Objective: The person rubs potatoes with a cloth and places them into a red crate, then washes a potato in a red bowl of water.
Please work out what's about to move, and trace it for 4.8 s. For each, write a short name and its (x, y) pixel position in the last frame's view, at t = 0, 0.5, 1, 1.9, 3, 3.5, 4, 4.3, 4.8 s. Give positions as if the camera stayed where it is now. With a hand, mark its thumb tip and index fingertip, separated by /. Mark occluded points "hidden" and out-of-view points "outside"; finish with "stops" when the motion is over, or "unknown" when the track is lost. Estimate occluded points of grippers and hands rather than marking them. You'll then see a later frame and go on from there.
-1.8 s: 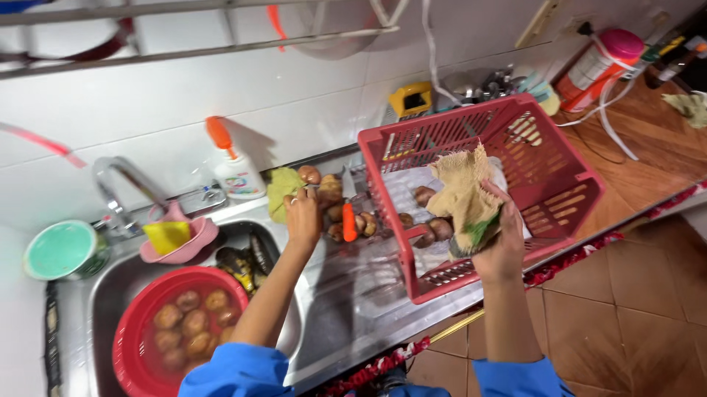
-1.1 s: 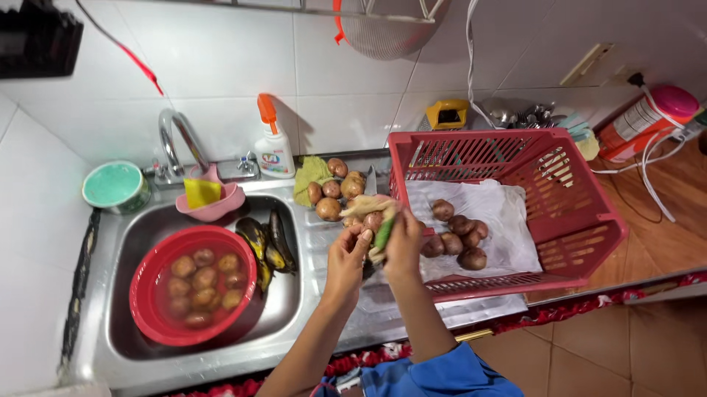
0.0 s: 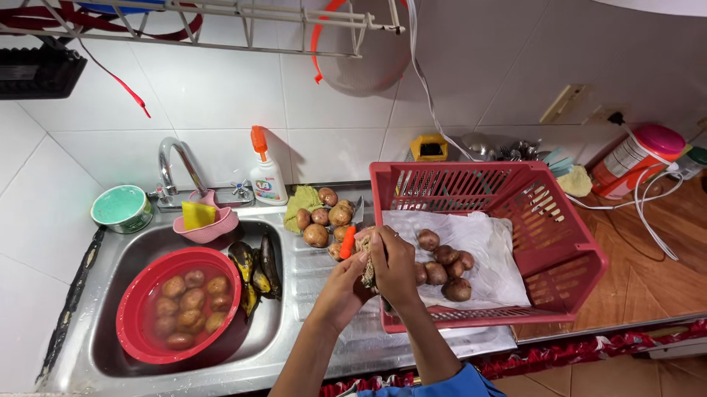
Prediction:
beige cloth with green and grey patches: (368, 262) (393, 249) (435, 263) (429, 220) (371, 245) (415, 260) (382, 272) (404, 267) (428, 279)
brown oval potato: (303, 218) (303, 218) (303, 218) (299, 215) hidden (393, 257) (403, 260) (409, 261) (420, 264)
left hand: (366, 255)/(377, 258) (374, 251)/(378, 237) (446, 261)/(440, 242) (305, 223)/(295, 209) (390, 242)/(385, 222) (383, 260)/(385, 243) (382, 260)/(392, 245) (406, 283)/(402, 258) (424, 272)/(424, 257)
right hand: (376, 234)/(360, 239) (409, 225)/(401, 211) (450, 227)/(436, 235) (438, 208)/(438, 209) (377, 231)/(388, 210) (388, 236)/(387, 221) (402, 253)/(386, 232) (400, 226)/(382, 241) (440, 247)/(416, 250)

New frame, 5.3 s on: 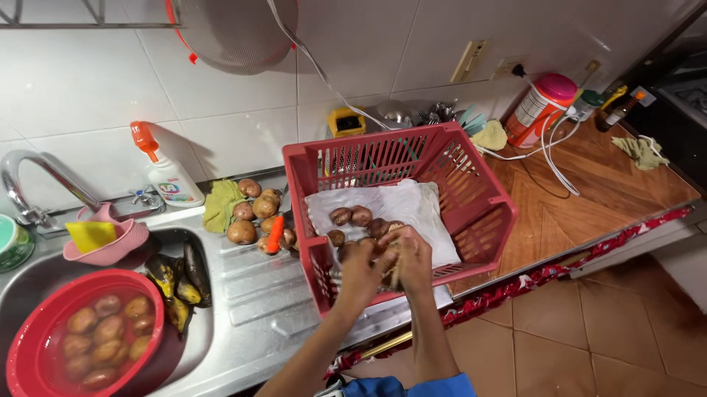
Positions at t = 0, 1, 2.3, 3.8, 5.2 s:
beige cloth with green and grey patches: (395, 260) (411, 255) (318, 226) (240, 281) (225, 284)
brown oval potato: (383, 253) (375, 241) hidden (352, 231) (352, 231)
large round brown potato: (242, 232) (242, 232) (225, 264) (244, 270) (232, 292)
left hand: (399, 253)/(386, 256) (385, 233)/(379, 223) (244, 264)/(211, 257) (192, 283)/(220, 283) (209, 280)/(219, 295)
right hand: (408, 226)/(386, 238) (408, 216)/(391, 217) (323, 239)/(328, 170) (255, 251)/(242, 257) (238, 242)/(222, 250)

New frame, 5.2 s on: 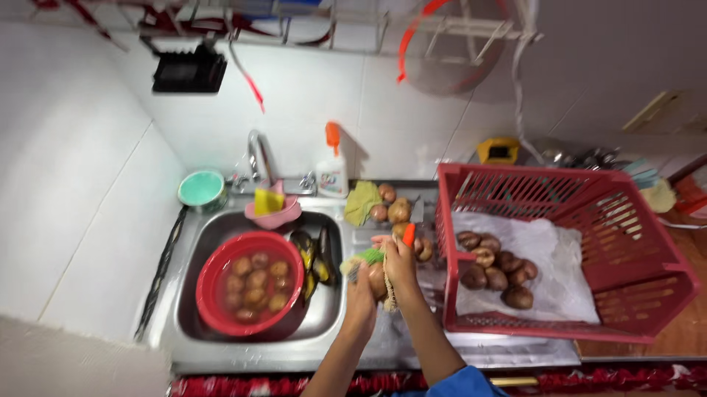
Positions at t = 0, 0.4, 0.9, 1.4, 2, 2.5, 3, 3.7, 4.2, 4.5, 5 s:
beige cloth with green and grey patches: (373, 270) (333, 258) (343, 249) (357, 267) (379, 250) (375, 267) (328, 274) (328, 268) (355, 281) (336, 280) (357, 288)
large round brown potato: (377, 279) (352, 270) (363, 259) (390, 265) (413, 260) (506, 261) (496, 270) stops
large yellowish potato: (399, 213) (399, 213) (399, 213) (399, 213) (399, 213) (399, 213) (400, 210) (339, 246) (338, 263) (343, 276) (363, 282)
left hand: (365, 263)/(372, 278) (327, 244)/(342, 258) (359, 243)/(365, 253) (377, 257)/(376, 248) (397, 241)/(394, 238) (343, 230)/(370, 257) (280, 262)/(327, 253) (306, 251)/(327, 243) (325, 256)/(337, 251) (338, 266)/(348, 265) (360, 271)/(373, 268)
right hand: (389, 238)/(373, 241) (352, 275)/(352, 250) (359, 277)/(367, 239) (370, 288)/(394, 240) (397, 271)/(417, 240) (493, 254)/(514, 244) (401, 217)/(406, 211) (335, 256)/(339, 237) (376, 282)/(369, 271) (334, 292)/(330, 259) (377, 265)/(356, 252)

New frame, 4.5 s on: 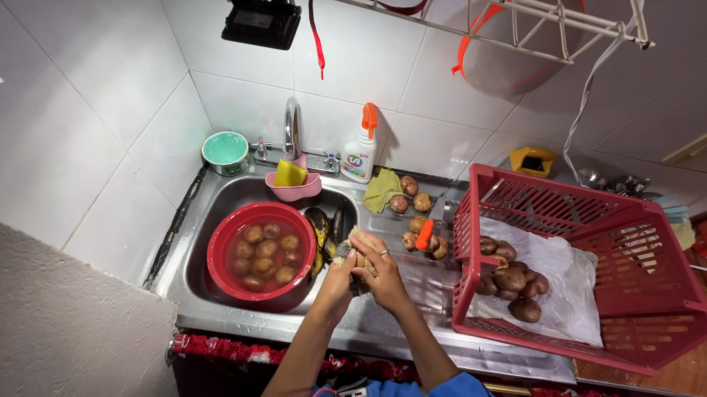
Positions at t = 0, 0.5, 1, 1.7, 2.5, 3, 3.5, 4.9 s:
beige cloth with green and grey patches: (353, 260) (375, 271) (373, 259) (377, 254) (397, 261) (424, 229) (473, 222) (298, 247)
large yellowish potato: (361, 258) (382, 267) (356, 257) (374, 264) (396, 272) (425, 237) (499, 243) hidden
left hand: (357, 247)/(367, 248) (382, 256)/(393, 254) (353, 249)/(349, 240) (375, 246)/(382, 255) (398, 249)/(408, 253) (409, 208)/(429, 223) (473, 189)/(474, 209) (259, 236)/(301, 229)
right hand: (350, 272)/(351, 238) (399, 253)/(378, 236) (409, 264)/(403, 258) (393, 251)/(393, 238) (402, 245)/(394, 239) (421, 252)/(438, 220) (476, 243)/(510, 220) (393, 195)/(399, 195)

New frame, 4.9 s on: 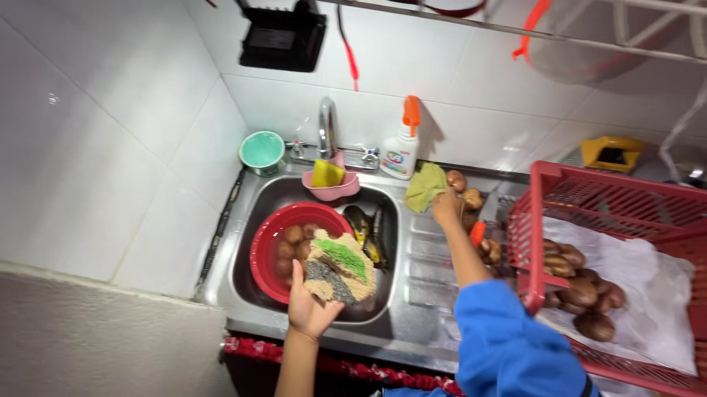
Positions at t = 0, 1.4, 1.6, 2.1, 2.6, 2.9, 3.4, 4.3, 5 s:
beige cloth with green and grey patches: (337, 268) (391, 272) (375, 271) (408, 263) (444, 281) (497, 274) (511, 266) (381, 273) (351, 258)
small pinkish potato: (447, 201) (368, 272) (375, 270) (393, 265) (441, 276) (474, 248) (585, 249) (599, 248) (599, 248)
small mottled tan potato: (452, 244) (452, 244) (452, 244) (452, 244) (452, 244) (452, 244) (452, 244) (458, 224) (369, 263)
left hand: (296, 259)/(339, 248) (357, 259)/(365, 258) (369, 263)/(378, 259) (374, 255)/(388, 259) (440, 265)/(450, 266) (461, 239)/(483, 256) (517, 252)/(513, 252) (363, 240)/(369, 247) (370, 250)/(374, 247)
right hand: (437, 194)/(444, 194) (434, 270)/(416, 263) (379, 292)/(376, 273) (428, 253)/(421, 239) (458, 249)/(455, 240) (554, 262)/(553, 237) (590, 255)/(595, 238) (442, 232)/(442, 227) (359, 277)/(366, 244)

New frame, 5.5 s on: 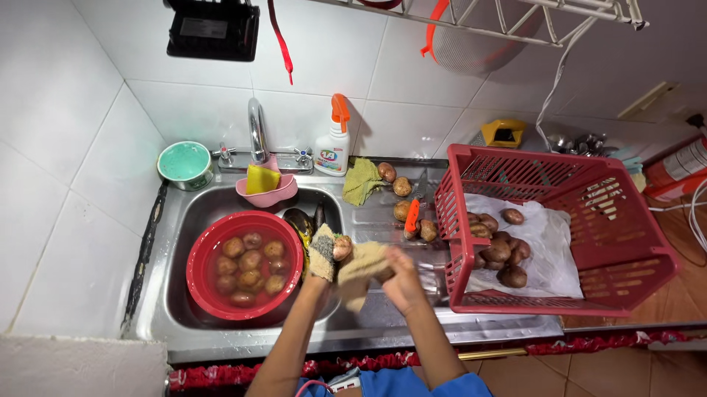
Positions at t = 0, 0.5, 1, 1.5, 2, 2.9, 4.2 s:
beige cloth with green and grey patches: (348, 267) (349, 254) (372, 248) (420, 227) (378, 244) (362, 266) (358, 264)
small mottled tan potato: (341, 247) (382, 241) (430, 235) (486, 227) hidden hidden hidden
left hand: (361, 253)/(357, 249) (373, 259)/(371, 252) (396, 252)/(392, 245) (433, 238)/(425, 229) (383, 255)/(379, 242) (358, 245)/(367, 249) (362, 239)/(369, 243)
right hand: (389, 254)/(383, 251) (373, 241)/(362, 233) (409, 252)/(415, 224) (480, 226)/(494, 214) (503, 191)/(513, 178) (396, 200)/(407, 185) (366, 265)/(359, 242)

